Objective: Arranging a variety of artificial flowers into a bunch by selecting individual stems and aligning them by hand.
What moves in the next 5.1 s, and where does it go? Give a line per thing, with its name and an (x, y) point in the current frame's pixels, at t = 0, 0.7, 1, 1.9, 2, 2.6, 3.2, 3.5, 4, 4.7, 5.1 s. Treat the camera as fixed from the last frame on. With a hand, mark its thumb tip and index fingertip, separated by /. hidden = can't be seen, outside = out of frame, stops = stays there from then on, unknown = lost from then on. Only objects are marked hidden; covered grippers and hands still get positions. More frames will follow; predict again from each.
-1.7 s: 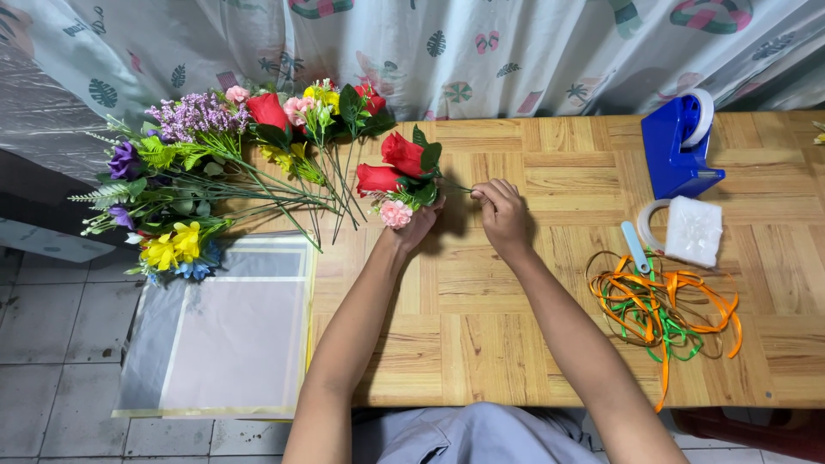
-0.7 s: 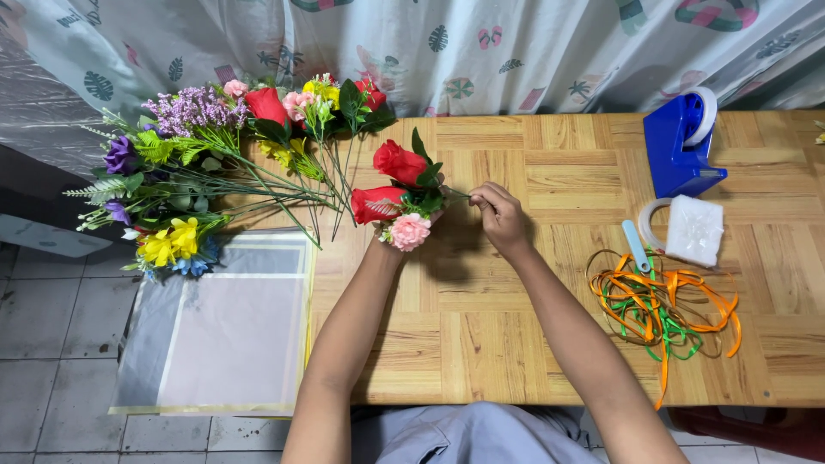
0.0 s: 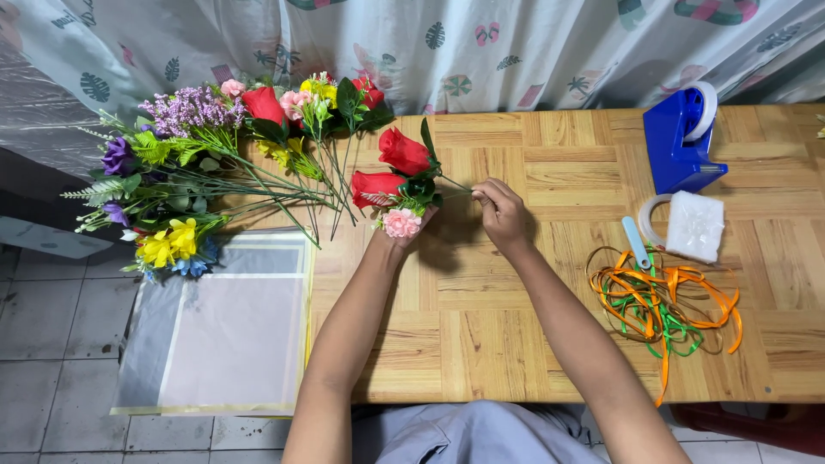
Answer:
bunch of red roses and pink carnations: (406, 184) (411, 177) (410, 167) (396, 179) (397, 179) (404, 184) (404, 180) stops
left hand: (363, 197)/(369, 188) (405, 173)/(405, 163) (404, 172)/(406, 164) (446, 182)/(446, 191) (448, 184)/(446, 184) (471, 184)/(456, 185) (457, 181)/(457, 182) (460, 180)/(462, 184) (449, 182)/(453, 185) stops
right hand: (474, 189)/(471, 200) (478, 186)/(475, 200) (482, 184)/(478, 198) (467, 194)/(464, 202) (467, 195)/(465, 202) (474, 193)/(467, 197) (508, 179)/(494, 175) (591, 150)/(589, 143) (703, 127)/(719, 130) (731, 133)/(744, 113) (727, 201)/(722, 184)

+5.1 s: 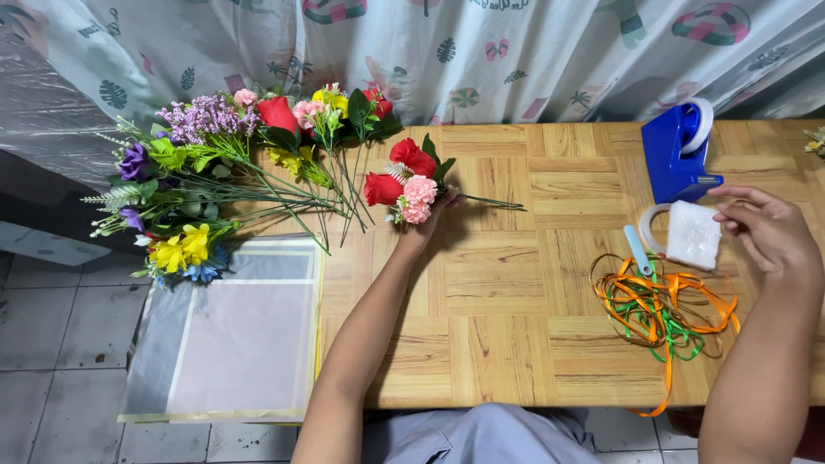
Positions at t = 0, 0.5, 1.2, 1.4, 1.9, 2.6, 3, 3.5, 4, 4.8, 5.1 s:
bunch of red roses and pink carnations: (411, 182) (412, 180) (410, 180) (409, 179) (407, 182) (386, 179) (395, 189) (395, 185) (377, 173) (376, 173) (378, 180)
left hand: (454, 188)/(457, 191) (454, 188)/(455, 190) (453, 186)/(455, 186) (452, 186)/(456, 189) (468, 181)/(438, 177) (435, 172)/(443, 181) (456, 182)/(429, 184) (446, 171)/(419, 169) (436, 171)/(418, 177) (434, 178)/(440, 184) (428, 176)/(435, 182)
right hand: (717, 208)/(712, 192) (714, 185)/(709, 189) (705, 196)/(702, 195) (724, 183)/(716, 184) (491, 187)/(491, 181) (453, 175)/(452, 166) (454, 180)/(457, 173) (456, 178)/(441, 189) (432, 195)/(436, 183) (441, 183)/(481, 151) (452, 179)/(525, 157)

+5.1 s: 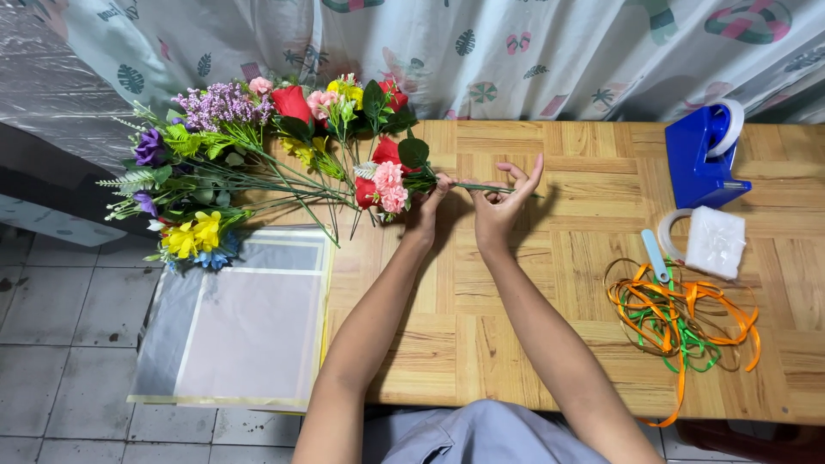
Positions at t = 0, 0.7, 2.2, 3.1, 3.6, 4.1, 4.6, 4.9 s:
bunch of red roses and pink carnations: (392, 175) (381, 170) (410, 154) (391, 146) (382, 148) (380, 148) (378, 154) (379, 146)
left hand: (444, 172)/(450, 179) (425, 173)/(429, 175) (452, 184)/(455, 189) (441, 172)/(441, 171) (429, 162)/(436, 169) (431, 168)/(430, 171) (432, 170)/(435, 177) (429, 169)/(427, 165)
right hand: (468, 176)/(545, 156) (492, 171)/(479, 170) (495, 180)/(495, 182) (445, 210)/(450, 207) (443, 204)/(448, 209) (447, 204)/(453, 206) (436, 213)/(445, 214) (439, 212)/(446, 215)

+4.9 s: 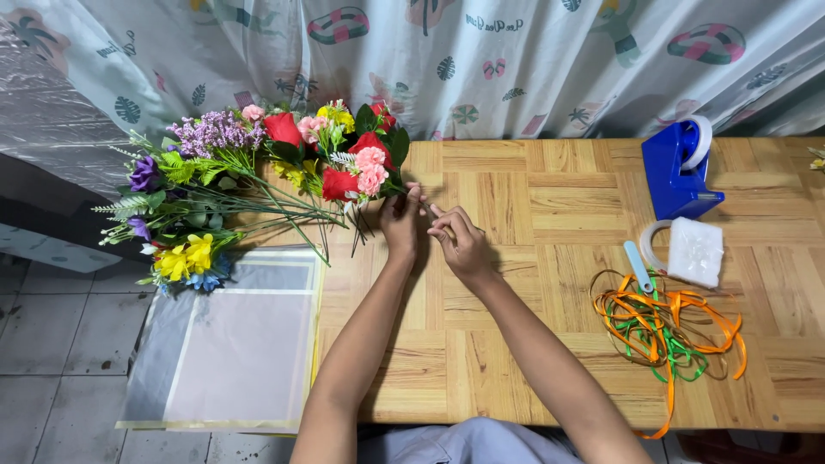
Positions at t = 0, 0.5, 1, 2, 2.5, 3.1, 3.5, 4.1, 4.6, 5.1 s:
bunch of red roses and pink carnations: (369, 168) (382, 162) (383, 164) (383, 166) (389, 168) (387, 167) (387, 156) (382, 166) stops
left hand: (418, 188)/(416, 184) (420, 191)/(424, 190) (429, 189)/(421, 193) (430, 192)/(421, 199) (430, 193)/(424, 197) (431, 197)/(437, 190) (431, 193)/(430, 192) (433, 190)/(419, 201) (432, 196)/(434, 195) (433, 198)/(427, 198)
right hand: (427, 229)/(435, 231) (444, 220)/(448, 224) (461, 216)/(462, 221) (446, 217)/(450, 221) (451, 214)/(456, 221) (474, 203)/(475, 207) (459, 211)/(461, 216) (456, 212)/(460, 215) (466, 203)/(469, 209) (449, 214)/(451, 215)

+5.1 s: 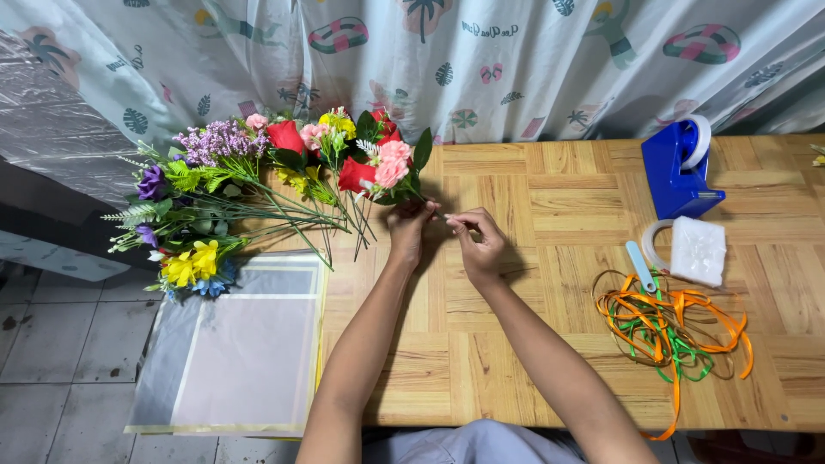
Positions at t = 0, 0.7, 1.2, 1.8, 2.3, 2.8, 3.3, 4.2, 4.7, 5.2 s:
bunch of red roses and pink carnations: (388, 171) (389, 163) (390, 163) (392, 163) (389, 164) (398, 155) (396, 156) (387, 168) (397, 159) (413, 147)
left hand: (435, 202)/(429, 202) (428, 190)/(429, 205) (429, 198)/(435, 198) (437, 198)/(434, 201) (438, 195)/(428, 202) (437, 197)/(442, 190) (439, 199)/(439, 198) (445, 199)/(430, 209) (445, 198)/(440, 195) (456, 206)/(456, 193)

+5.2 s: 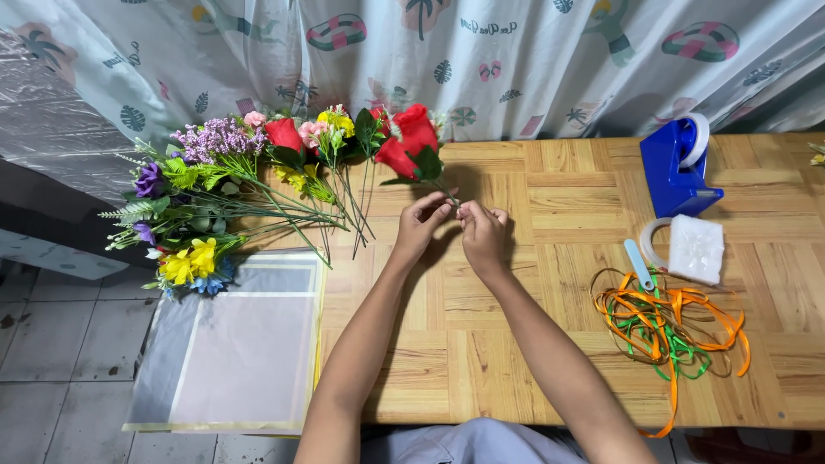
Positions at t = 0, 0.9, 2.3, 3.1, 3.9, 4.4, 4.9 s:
bunch of red roses and pink carnations: (412, 146) (395, 166) (452, 165) (442, 161) (438, 158) (461, 148) (483, 151)
left hand: (456, 205)/(455, 191) (451, 199)/(446, 200) (438, 211)/(448, 203) (437, 214)/(440, 212) (442, 217)/(444, 217) (444, 218)/(451, 219) (447, 216)/(454, 219)
right hand: (463, 207)/(458, 218) (450, 212)/(456, 218) (456, 220)/(467, 231) (468, 198)/(473, 225) (461, 220)/(458, 231) (474, 209)/(470, 218) (525, 201)/(521, 211)

